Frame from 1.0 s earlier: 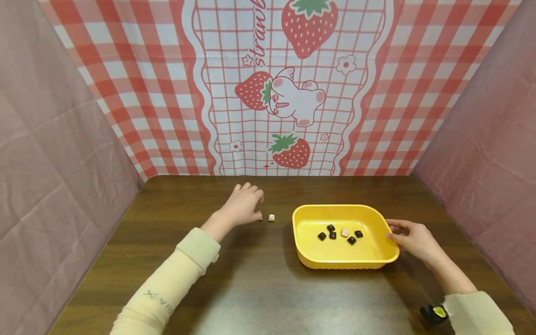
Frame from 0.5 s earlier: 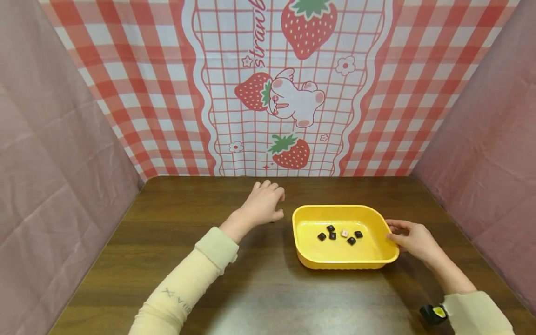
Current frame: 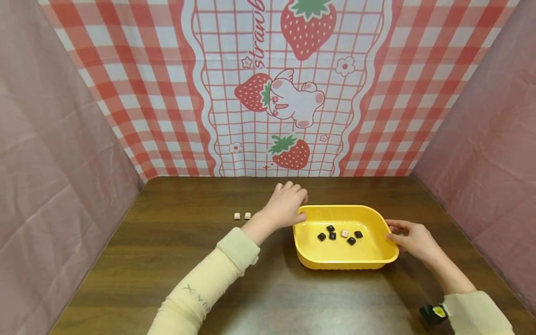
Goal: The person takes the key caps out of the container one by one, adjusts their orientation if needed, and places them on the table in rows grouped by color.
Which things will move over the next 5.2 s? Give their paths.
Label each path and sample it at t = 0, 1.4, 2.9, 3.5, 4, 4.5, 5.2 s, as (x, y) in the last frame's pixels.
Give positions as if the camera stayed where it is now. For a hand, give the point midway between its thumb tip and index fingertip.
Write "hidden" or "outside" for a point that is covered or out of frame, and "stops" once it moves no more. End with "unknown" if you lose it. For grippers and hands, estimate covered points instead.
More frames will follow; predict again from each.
white key cap: (344, 234) (344, 234) hidden (334, 229) (325, 222) (316, 215) (294, 208)
left hand: (309, 208) (349, 229) (348, 233) (339, 228) (329, 222) (320, 216) (296, 209)

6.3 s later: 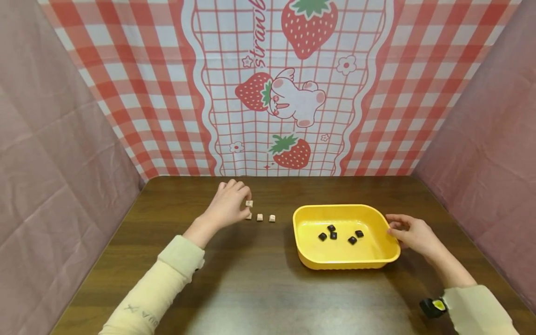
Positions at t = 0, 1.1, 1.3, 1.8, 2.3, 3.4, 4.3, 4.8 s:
white key cap: (250, 203) (228, 214) (228, 215) (227, 215) hidden hidden (228, 216) (228, 216)
left hand: (253, 205) (233, 214) (233, 215) (232, 216) (235, 212) (264, 201) (295, 201) (311, 210)

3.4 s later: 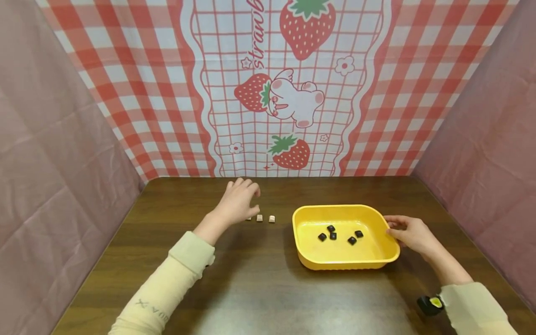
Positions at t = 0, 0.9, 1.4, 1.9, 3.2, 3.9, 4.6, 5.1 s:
black key cap: (322, 237) (322, 237) (322, 237) (322, 237) (323, 236) (323, 231) (311, 221) (292, 214)
left hand: (263, 202) (294, 201) (310, 210) (323, 221) (327, 237) (327, 232) (314, 221) (296, 215)

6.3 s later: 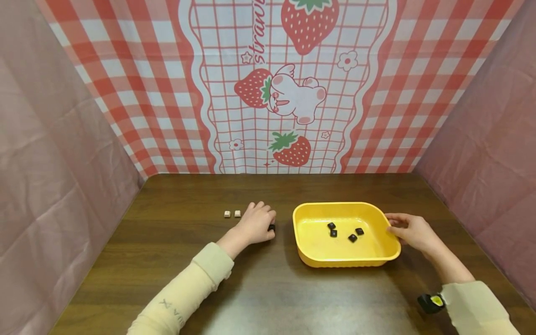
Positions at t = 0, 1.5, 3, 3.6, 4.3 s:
left hand: (276, 228) (289, 219) (338, 222) (340, 231) (340, 233)

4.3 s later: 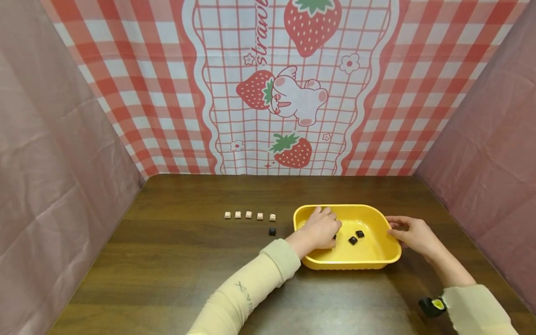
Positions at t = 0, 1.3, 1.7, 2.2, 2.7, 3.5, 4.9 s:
black key cap: (334, 237) (320, 226) (311, 221) (293, 216) (273, 216) (260, 224) hidden
left hand: (340, 235) (324, 226) (315, 221) (298, 216) (279, 216) (265, 225) (269, 223)

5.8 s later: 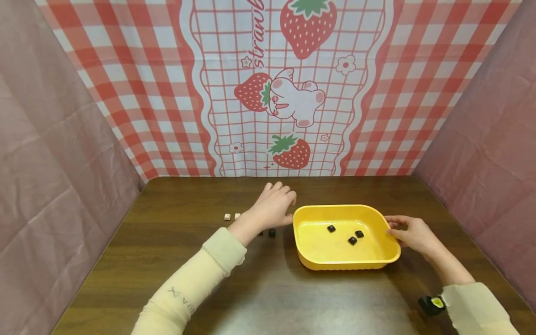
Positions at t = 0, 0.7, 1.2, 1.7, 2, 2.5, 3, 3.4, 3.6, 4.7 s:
black key cap: (332, 228) (332, 228) (332, 228) (332, 228) (332, 228) hidden hidden hidden (325, 223) (288, 212)
left hand: (297, 211) (319, 209) (336, 216) (338, 223) (340, 224) (341, 225) (338, 226) (333, 222) (329, 219) (292, 209)

